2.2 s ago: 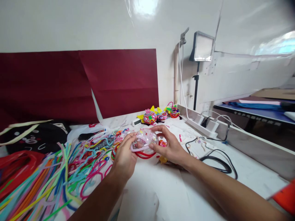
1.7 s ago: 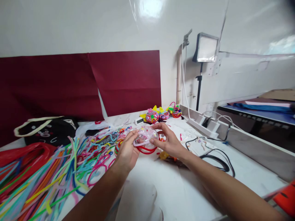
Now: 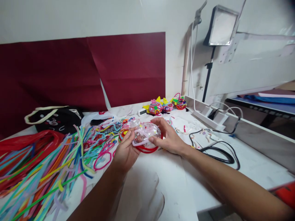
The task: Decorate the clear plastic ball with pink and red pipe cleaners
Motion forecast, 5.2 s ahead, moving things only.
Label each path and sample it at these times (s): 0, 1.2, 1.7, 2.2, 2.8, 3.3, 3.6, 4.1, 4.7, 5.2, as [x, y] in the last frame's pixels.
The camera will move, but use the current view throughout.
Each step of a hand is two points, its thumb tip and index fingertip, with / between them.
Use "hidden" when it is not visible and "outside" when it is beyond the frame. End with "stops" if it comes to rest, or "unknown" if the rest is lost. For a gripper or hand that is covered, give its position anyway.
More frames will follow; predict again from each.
left hand: [135, 132]/[135, 126] [134, 131]/[136, 126] [138, 136]/[134, 122] [141, 137]/[133, 123] [140, 135]/[138, 124] stops

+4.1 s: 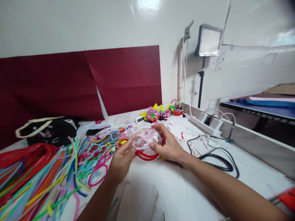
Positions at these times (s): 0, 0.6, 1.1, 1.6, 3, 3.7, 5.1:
clear plastic ball with pink and red pipe cleaners: [147, 142] [147, 142] [147, 142] [148, 142] [147, 142] [147, 142] [140, 139]
right hand: [149, 146]/[151, 129] [149, 146]/[151, 130] [149, 146]/[151, 130] [150, 146]/[152, 128] [150, 146]/[151, 131] [151, 142]/[151, 130] [155, 192]/[137, 197]

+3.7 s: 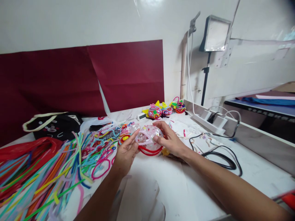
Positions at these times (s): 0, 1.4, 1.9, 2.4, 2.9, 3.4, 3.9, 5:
clear plastic ball with pink and red pipe cleaners: [149, 138] [142, 135] [144, 134] [145, 135] [147, 136] [146, 136] [147, 137] [145, 138]
yellow hot glue gun: [166, 152] [166, 152] [166, 152] [166, 152] [166, 152] [176, 144] [174, 141] [169, 132]
left hand: [139, 142]/[138, 130] [135, 140]/[132, 129] [138, 141]/[132, 128] [138, 141]/[133, 129] [139, 140]/[135, 129] [139, 140]/[135, 129] [140, 141]/[137, 130] [137, 141]/[133, 133]
right hand: [153, 138]/[153, 126] [158, 185]/[140, 189] unknown

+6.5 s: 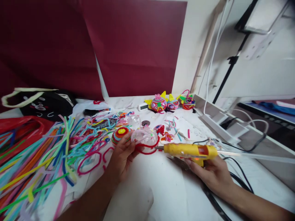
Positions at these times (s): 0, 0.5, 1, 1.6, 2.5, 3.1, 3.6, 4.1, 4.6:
clear plastic ball with pink and red pipe cleaners: [145, 139] [148, 142] [152, 142] [154, 142] stops
yellow hot glue gun: [190, 152] [197, 151] [203, 158] [198, 159] [198, 163] stops
left hand: [137, 142]/[133, 131] [143, 147]/[139, 133] [146, 154]/[143, 140] [149, 157]/[151, 150] [146, 163]/[155, 151] [147, 165]/[154, 153] [147, 163]/[153, 153] [148, 161]/[152, 153] [150, 159]/[153, 151]
right hand: [188, 162]/[187, 159] [189, 159]/[192, 155] [191, 163]/[188, 157] [191, 168]/[185, 162] [194, 170]/[188, 160] [195, 170]/[189, 159] [195, 170]/[189, 161] [196, 168]/[190, 161] [196, 167]/[190, 161]

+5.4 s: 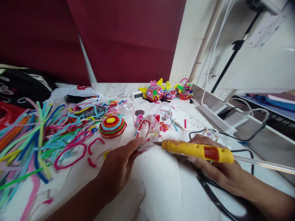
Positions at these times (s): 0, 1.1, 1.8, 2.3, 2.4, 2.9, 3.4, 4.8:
yellow hot glue gun: [196, 151] [197, 156] [198, 157] [198, 154] [198, 154] [197, 152] [198, 152] [199, 155]
left hand: [140, 148]/[145, 140] [139, 155]/[146, 142] [142, 151]/[147, 141] [139, 155]/[147, 147] [139, 157]/[146, 150] [141, 158]/[148, 152] [139, 155]/[149, 149] [140, 157]/[150, 151]

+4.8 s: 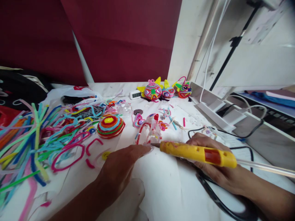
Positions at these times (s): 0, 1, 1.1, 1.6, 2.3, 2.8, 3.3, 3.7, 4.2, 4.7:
clear plastic ball with pink and red pipe cleaners: [149, 133] [146, 137] [145, 137] [142, 135] [147, 140] [149, 148] [151, 147] [151, 147] [148, 144] [149, 144]
yellow hot glue gun: [197, 153] [193, 127] [188, 129] [180, 135] [189, 150] stops
left hand: [138, 157]/[149, 150] [139, 148]/[140, 138] [139, 146]/[138, 136] [136, 142]/[134, 131] [140, 146]/[136, 133] [144, 152]/[140, 136] [144, 152]/[140, 136] [144, 151]/[140, 136] [143, 149]/[138, 134] [141, 148]/[137, 132]
right hand: [195, 159]/[189, 150] [189, 141]/[194, 142] [186, 141]/[193, 139] [181, 140]/[184, 139] [168, 134]/[159, 126] [145, 137]/[139, 132] [148, 143]/[142, 132] [148, 140]/[142, 132] [146, 137]/[139, 128] [148, 136]/[139, 126]

